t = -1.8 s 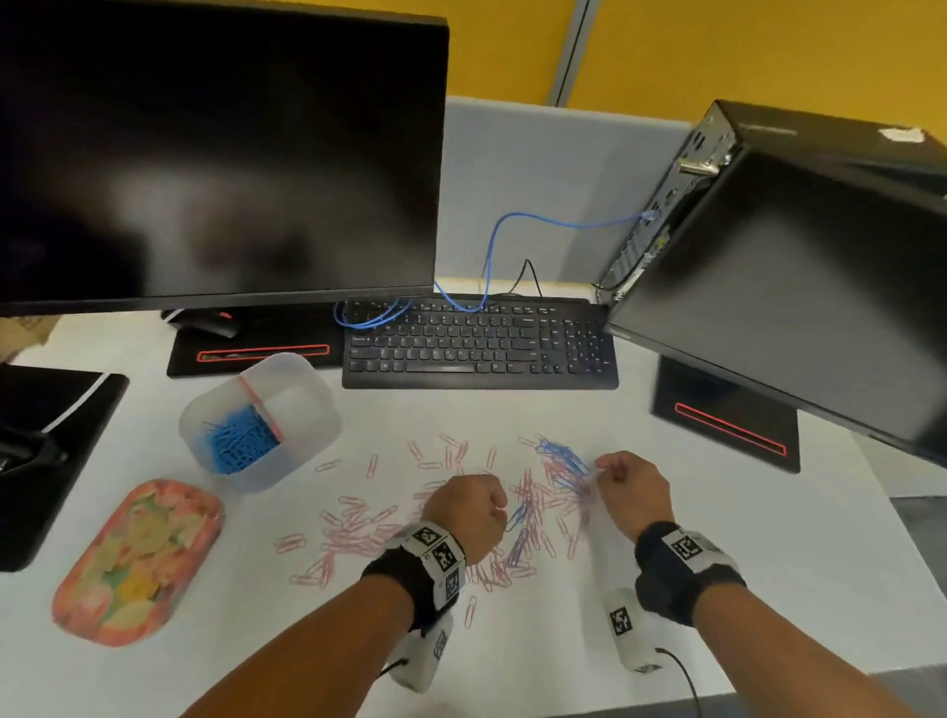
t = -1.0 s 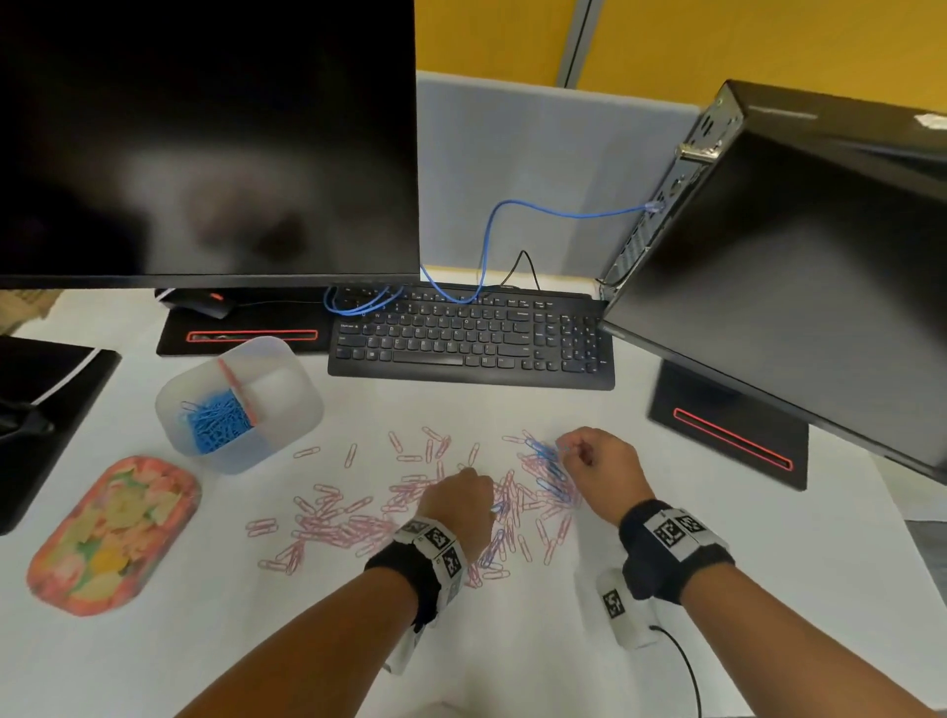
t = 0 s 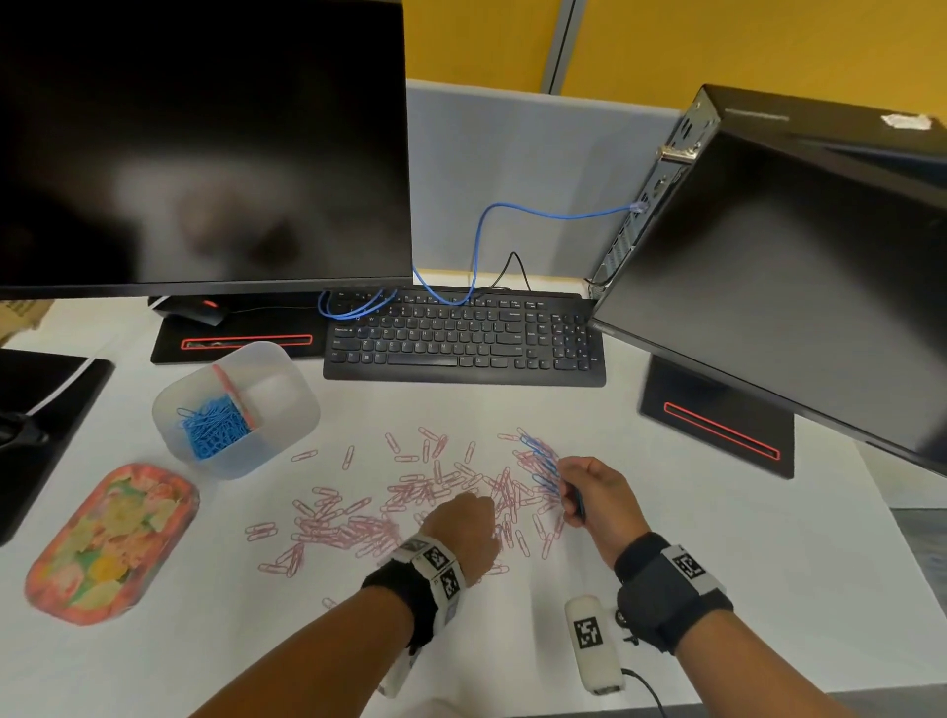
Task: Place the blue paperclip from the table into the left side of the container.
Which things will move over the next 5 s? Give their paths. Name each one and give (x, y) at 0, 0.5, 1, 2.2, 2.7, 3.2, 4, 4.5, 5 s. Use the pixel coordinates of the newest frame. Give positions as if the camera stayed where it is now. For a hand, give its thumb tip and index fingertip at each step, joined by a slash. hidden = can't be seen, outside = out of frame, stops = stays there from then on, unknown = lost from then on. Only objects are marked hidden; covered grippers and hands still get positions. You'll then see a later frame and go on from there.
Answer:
blue paperclip: hidden hidden (432, 489) (350, 447) hidden hidden hidden hidden hidden
blue paperclip: hidden hidden hidden hidden hidden hidden hidden (500, 478) (481, 458)
left hand: (498, 530)/(488, 520) (467, 503)/(475, 505) (458, 510)/(466, 495) (334, 468)/(354, 461) (151, 383)/(175, 387) (213, 394)/(222, 386) (496, 477)/(513, 463) (484, 473)/(498, 462) (470, 461)/(475, 480)
right hand: (564, 468)/(556, 476) (535, 488)/(527, 492) (485, 482)/(470, 483) (420, 498)/(421, 509) (186, 373)/(177, 387) (376, 400)/(366, 400) (549, 463)/(545, 445) (519, 481)/(505, 491) (549, 467)/(531, 467)

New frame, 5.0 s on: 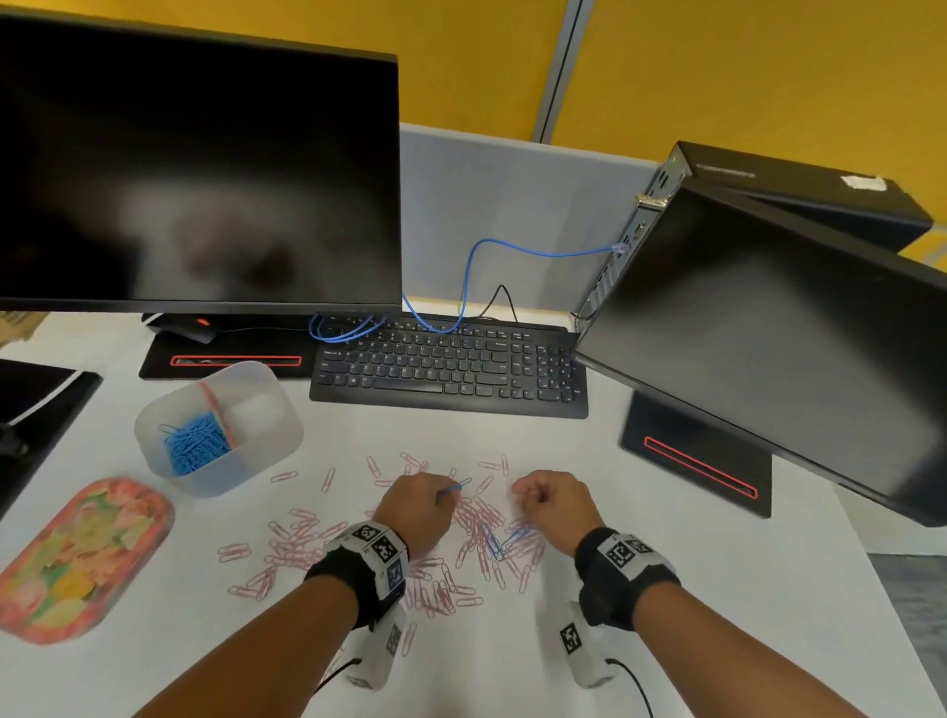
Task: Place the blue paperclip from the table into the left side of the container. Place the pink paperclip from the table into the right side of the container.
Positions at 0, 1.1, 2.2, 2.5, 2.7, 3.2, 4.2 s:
blue paperclip: (460, 486) (485, 539) (174, 425) hidden hidden hidden hidden
left hand: (450, 488)/(454, 507) (476, 530)/(477, 529) (172, 434)/(197, 425) (170, 423)/(185, 411) (180, 491)/(192, 470) (338, 533)/(328, 469) (387, 598)/(406, 512)
right hand: (528, 497)/(510, 496) (520, 521)/(512, 529) (215, 425)/(202, 435) (226, 416)/(208, 424) (368, 456)/(376, 435) (401, 507)/(438, 458) (397, 562)/(432, 495)

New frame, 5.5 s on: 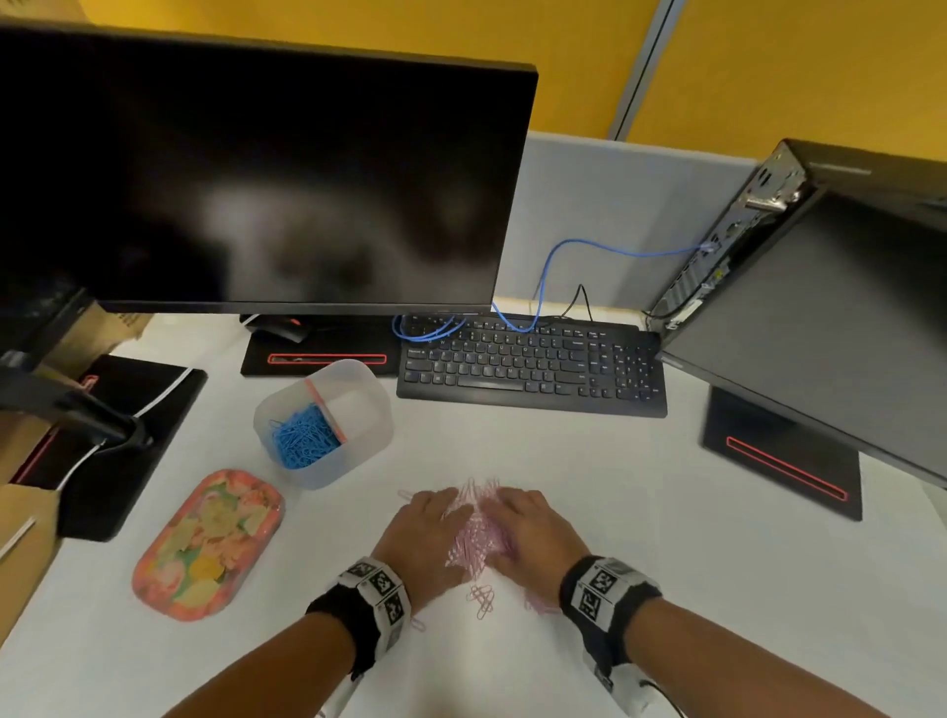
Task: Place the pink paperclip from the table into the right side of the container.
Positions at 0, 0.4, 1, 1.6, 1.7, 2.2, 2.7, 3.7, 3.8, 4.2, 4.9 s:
clear divided plastic container: (323, 422) (323, 422) (323, 422) (323, 422) (323, 422) (345, 422) (372, 433) stops
bunch of pink paperclips: hidden (480, 524) (495, 522) (515, 481) (509, 473) (443, 424) (386, 409) hidden hidden hidden hidden
bunch of pink paperclips: hidden hidden hidden hidden hidden hidden hidden hidden hidden (498, 539) (529, 514)
left hand: (470, 567)/(471, 497) (456, 528)/(463, 531) (459, 527)/(452, 541) (372, 394)/(382, 400) (372, 402)/(379, 397) (366, 461)/(314, 372) (397, 474)/(356, 380) (458, 581)/(455, 494) (470, 591)/(461, 490) (485, 541)/(492, 522) (467, 493)/(477, 489)
right hand: (488, 553)/(482, 493) (506, 528)/(485, 515) (526, 520)/(516, 503) (510, 486)/(501, 472) (502, 478)/(494, 464) (441, 414)/(435, 400) (390, 406)/(379, 395) (541, 567)/(545, 493) (552, 609)/(563, 515) (501, 556)/(495, 523) (523, 523)/(514, 518)

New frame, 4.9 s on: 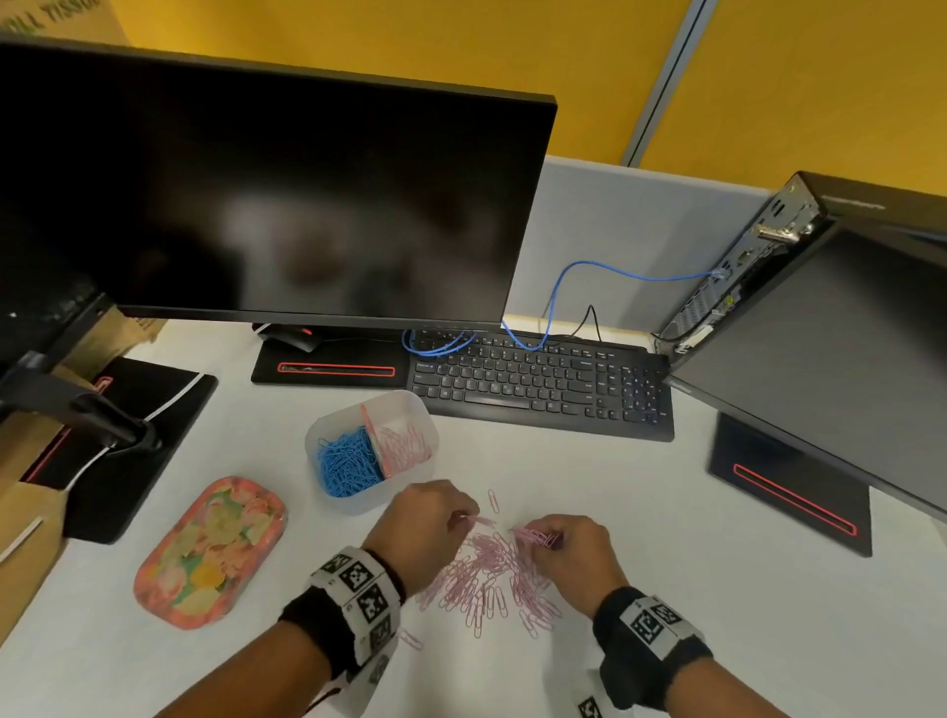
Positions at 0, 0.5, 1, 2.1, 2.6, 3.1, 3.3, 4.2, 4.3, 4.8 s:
bunch of pink paperclips: (533, 536) (502, 498) (414, 418) hidden hidden hidden hidden hidden hidden hidden
bunch of pink paperclips: hidden hidden hidden hidden hidden hidden (478, 565) (429, 447) (418, 428) hidden
left hand: (471, 512)/(482, 508) (398, 420)/(415, 420) (362, 444)/(381, 438) (456, 613)/(473, 524) (423, 619)/(429, 572) (465, 617)/(462, 531) (465, 577)/(466, 546) (430, 451)/(436, 452) (410, 432)/(419, 436) (363, 438)/(377, 424)
right hand: (526, 544)/(518, 539) (497, 508)/(490, 499) (413, 429)/(403, 425) (512, 550)/(502, 492) (505, 586)/(473, 534) (505, 624)/(507, 543) (484, 581)/(476, 552) (509, 537)/(498, 538) (502, 520)/(489, 518) (419, 425)/(408, 419)

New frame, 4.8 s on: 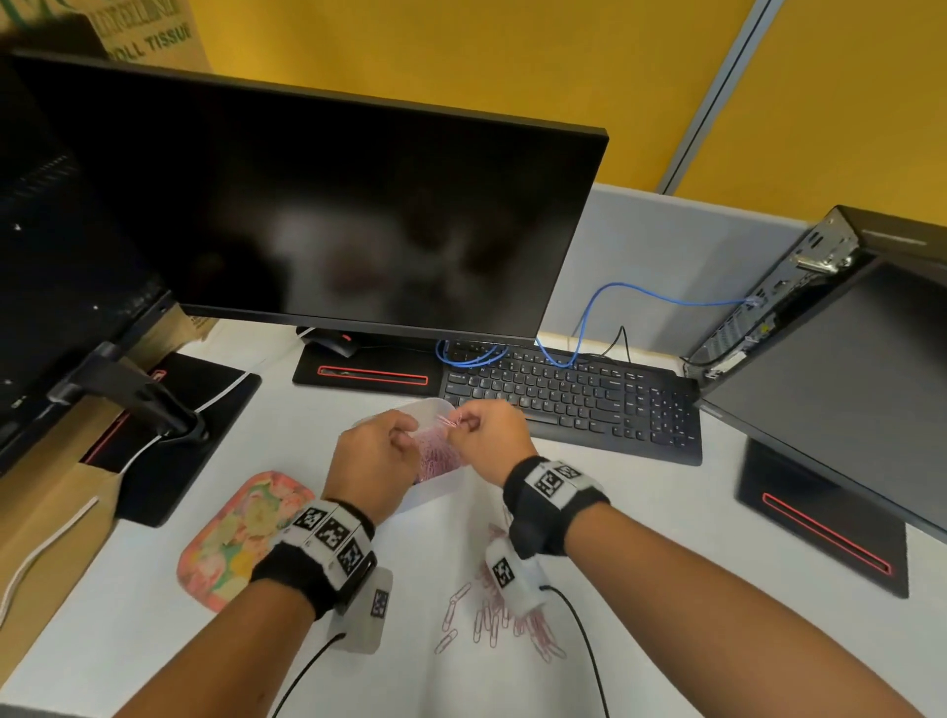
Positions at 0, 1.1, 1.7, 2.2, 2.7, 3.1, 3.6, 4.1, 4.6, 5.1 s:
bunch of pink paperclips: hidden (512, 620) (498, 605) (493, 583) (454, 456) (445, 449) hidden hidden hidden hidden
left hand: (401, 440)/(415, 428) (451, 646)/(468, 585) (494, 617)/(494, 585) (487, 576)/(489, 581) (453, 458)/(453, 469) (429, 442)/(442, 422) (454, 649)/(450, 615) (476, 624)/(472, 614) (468, 604)/(467, 595) (461, 588)/(467, 585)
right hand: (454, 431)/(444, 425) (574, 666)/(558, 597) (503, 614)/(497, 595) (507, 583)/(496, 590) (468, 458)/(460, 463) (495, 458)/(471, 441) (528, 643)/(480, 606) (512, 656)/(492, 649) (514, 582)/(495, 576) (488, 471)/(479, 467)

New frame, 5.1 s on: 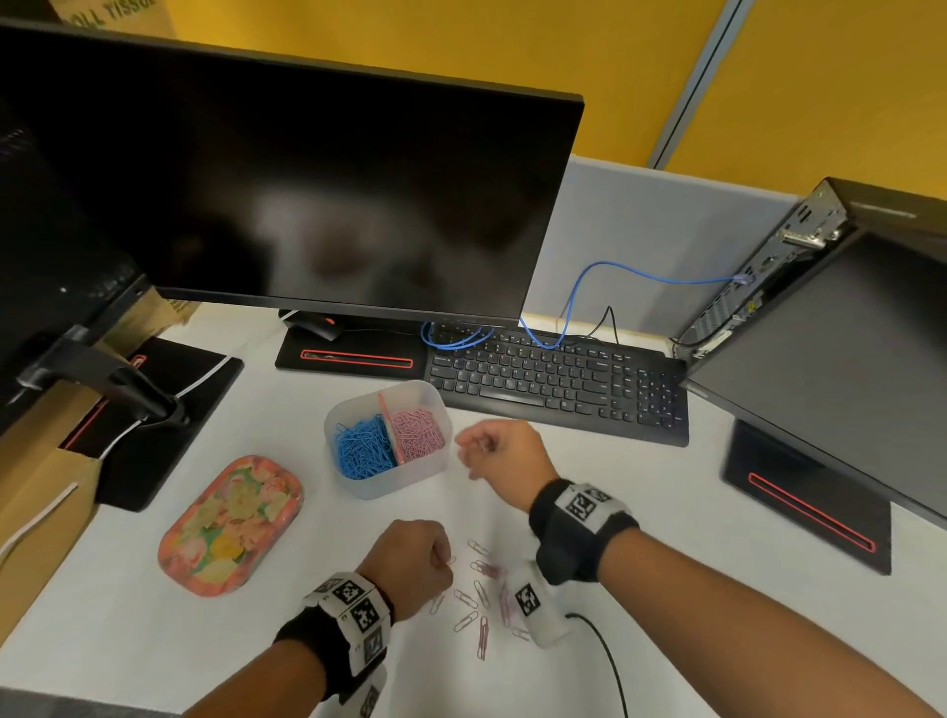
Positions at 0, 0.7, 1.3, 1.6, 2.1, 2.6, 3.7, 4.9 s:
left hand: (442, 569)/(447, 566) (442, 425)/(441, 425) (499, 645)/(456, 583) (472, 599)/(459, 573) (471, 581)/(478, 549) (475, 572)/(480, 561) (471, 535)/(468, 528) (445, 523)/(455, 481)
right hand: (469, 453)/(459, 449) (483, 557)/(481, 510) (479, 636)/(474, 541) (485, 598)/(475, 553) (500, 586)/(490, 543) (509, 612)/(503, 604) (498, 580)/(493, 568) (512, 515)/(496, 500)

